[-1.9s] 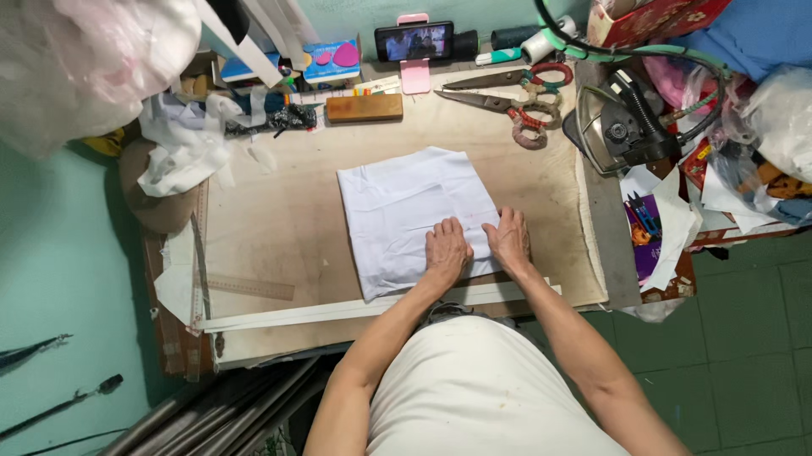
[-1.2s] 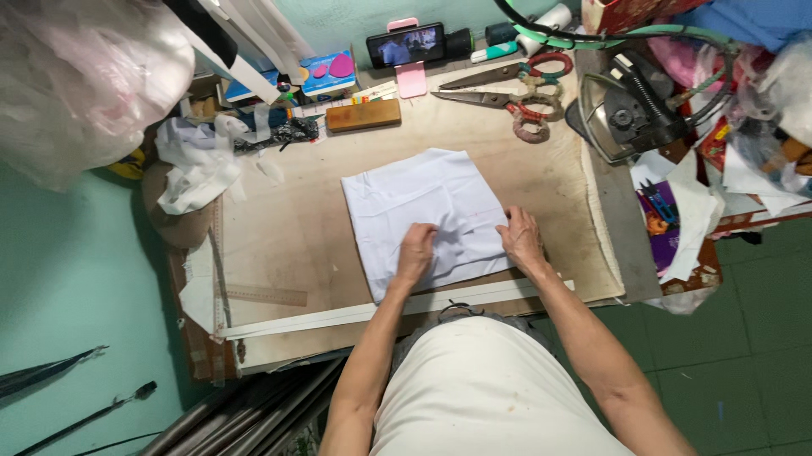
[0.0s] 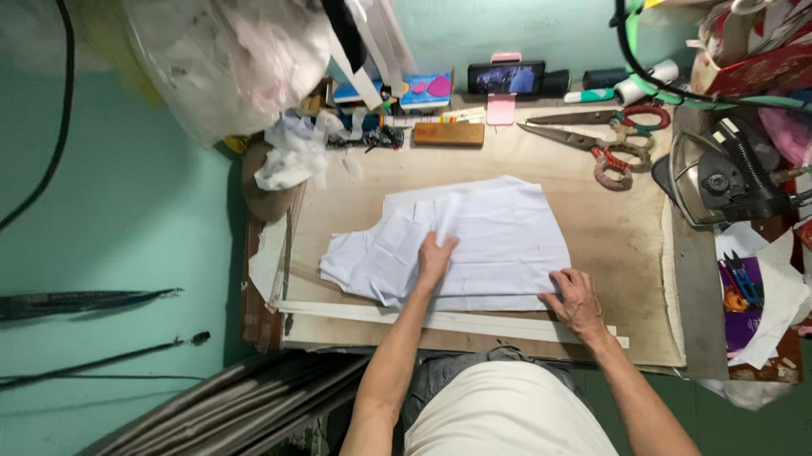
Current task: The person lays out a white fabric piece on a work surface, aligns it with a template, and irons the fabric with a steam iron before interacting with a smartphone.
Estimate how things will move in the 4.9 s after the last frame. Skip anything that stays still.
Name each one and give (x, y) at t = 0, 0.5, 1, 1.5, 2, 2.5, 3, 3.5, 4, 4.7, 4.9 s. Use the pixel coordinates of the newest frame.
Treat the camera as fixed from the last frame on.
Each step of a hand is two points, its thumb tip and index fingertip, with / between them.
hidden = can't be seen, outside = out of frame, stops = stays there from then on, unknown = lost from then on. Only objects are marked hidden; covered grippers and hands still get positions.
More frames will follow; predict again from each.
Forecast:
white folded shirt panel: (476, 251) (476, 251) (452, 251) (511, 257) outside outside outside outside outside outside outside
small folded white fabric strip: (444, 218) (427, 167) stops
left hand: (455, 237)/(441, 235) (426, 184)/(406, 176) (422, 300)/(405, 276) (414, 269)/(429, 260) (512, 358)/(532, 369) outside outside outside outside outside outside
right hand: (541, 293)/(551, 272) (544, 297)/(546, 279) (539, 288)/(542, 274) (607, 299)/(597, 289) outside outside outside outside outside outside outside

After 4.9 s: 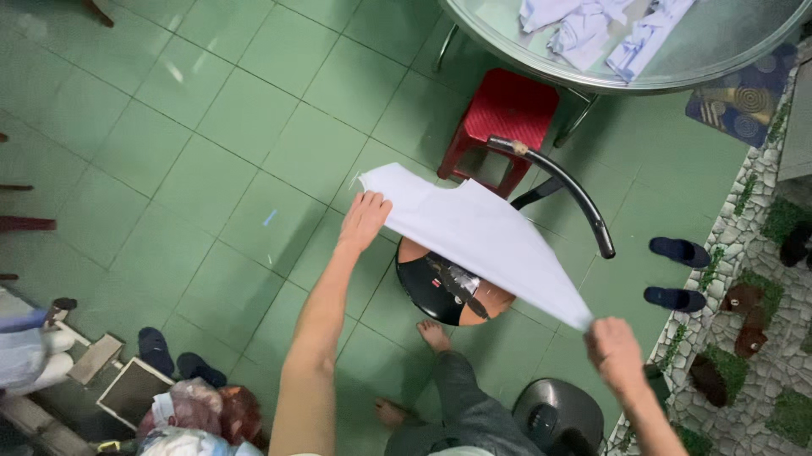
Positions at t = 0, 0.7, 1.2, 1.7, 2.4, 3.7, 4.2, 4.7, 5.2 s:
white folded shirt panel: (480, 236) (458, 246) (477, 273) hidden hidden hidden hidden hidden hidden
left hand: (373, 215)/(381, 213) (410, 264)/(401, 275) (430, 397)/(433, 394) outside outside outside outside outside outside
right hand: (588, 333)/(587, 349) (465, 309)/(490, 279) unknown

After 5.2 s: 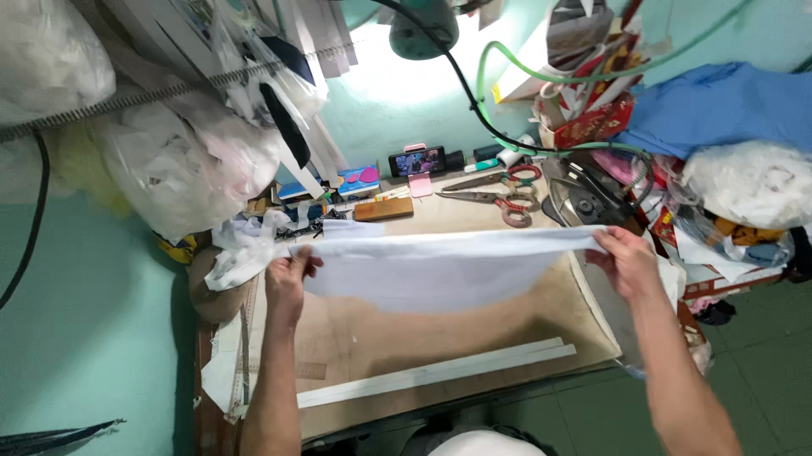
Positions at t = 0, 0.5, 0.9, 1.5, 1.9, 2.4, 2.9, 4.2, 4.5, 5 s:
white shirt front panel: (444, 263) (414, 219) (409, 206) (405, 220) (415, 228) (429, 252) (429, 282) (422, 278) (424, 282) (418, 280)
white shirt front panel: (444, 291) (404, 254) (380, 232) (404, 211) stops
left hand: (307, 247)/(320, 264) (304, 226)/(309, 241) (297, 222)/(302, 238) (293, 235)/(300, 252) (286, 240)/(288, 260) (313, 308)/(313, 317) (328, 342)/(325, 346) (379, 326)/(374, 316) (350, 335)/(344, 319) (463, 321)/(462, 315)
right hand: (595, 231)/(594, 230) (516, 185)/(520, 192) (504, 184)/(506, 195) (515, 193)/(515, 203) (519, 191)/(521, 186) (548, 263)/(546, 256) (539, 301)/(538, 299) (587, 327)/(588, 322) (536, 319)/(534, 312) (602, 208)/(606, 203)

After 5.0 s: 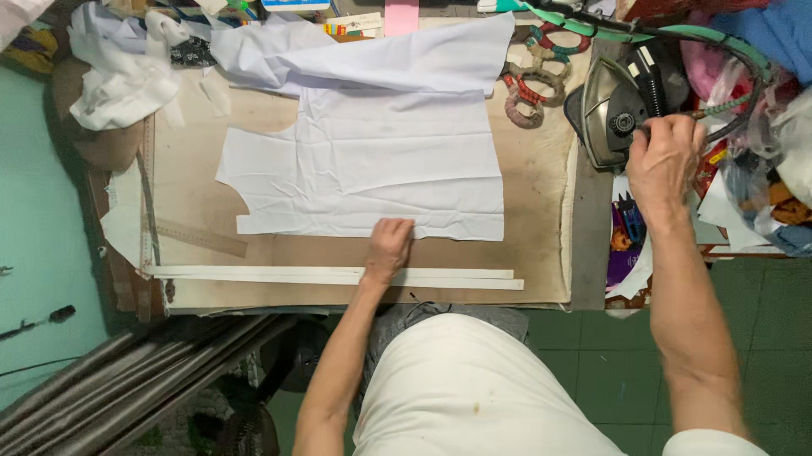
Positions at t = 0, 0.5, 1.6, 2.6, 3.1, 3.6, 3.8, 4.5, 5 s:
steam iron with green hose: (631, 114) (629, 112) (433, 223) (457, 223) (314, 226) (267, 226) (257, 224) (439, 227) (345, 232)
left hand: (410, 227)/(410, 220) (434, 219)/(439, 219) (365, 235)/(347, 212) (282, 224)/(271, 212) (270, 229)/(249, 219) (259, 253)/(242, 240) (261, 254)/(240, 240) (250, 255)/(241, 240) (250, 255)/(241, 241)
right hand: (640, 133)/(649, 127) (637, 107)/(653, 107) (420, 241)/(432, 222) (453, 237)/(461, 219) (294, 240)/(308, 221) (250, 239)/(263, 216) (239, 239)/(250, 215) (435, 241)/(444, 221) (323, 243)/(348, 226)

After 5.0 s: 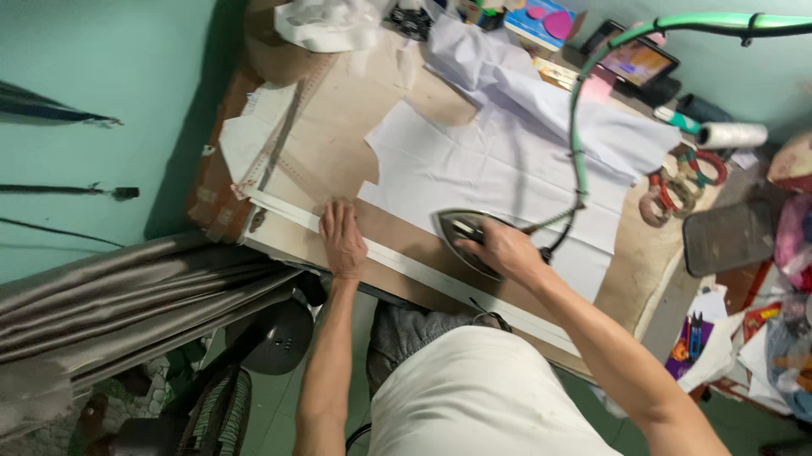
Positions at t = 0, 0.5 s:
steam iron with green hose: (482, 243) (375, 194)
right hand: (459, 244)/(484, 239) (351, 198)/(377, 186)

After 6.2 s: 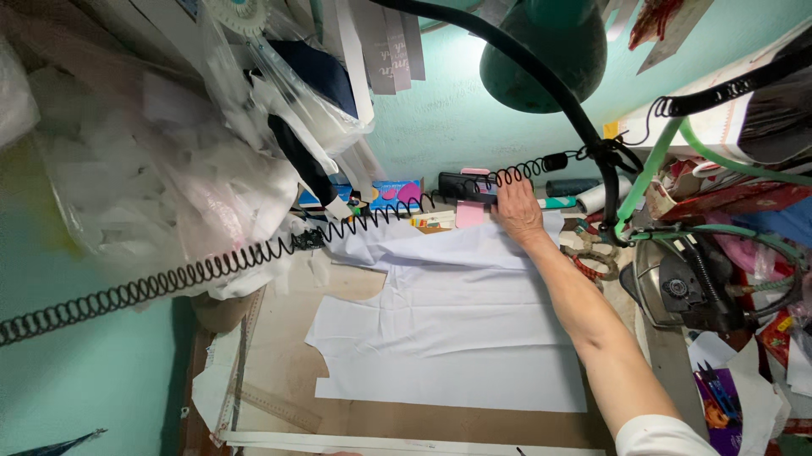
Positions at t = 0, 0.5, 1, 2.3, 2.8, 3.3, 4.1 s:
black smartphone: (476, 187) (468, 236) (429, 369) (383, 439) (394, 440) (399, 450) (396, 448)
right hand: (497, 203)/(498, 172) (478, 265)/(511, 236) (435, 412)/(478, 368) outside outside outside outside/(475, 453)

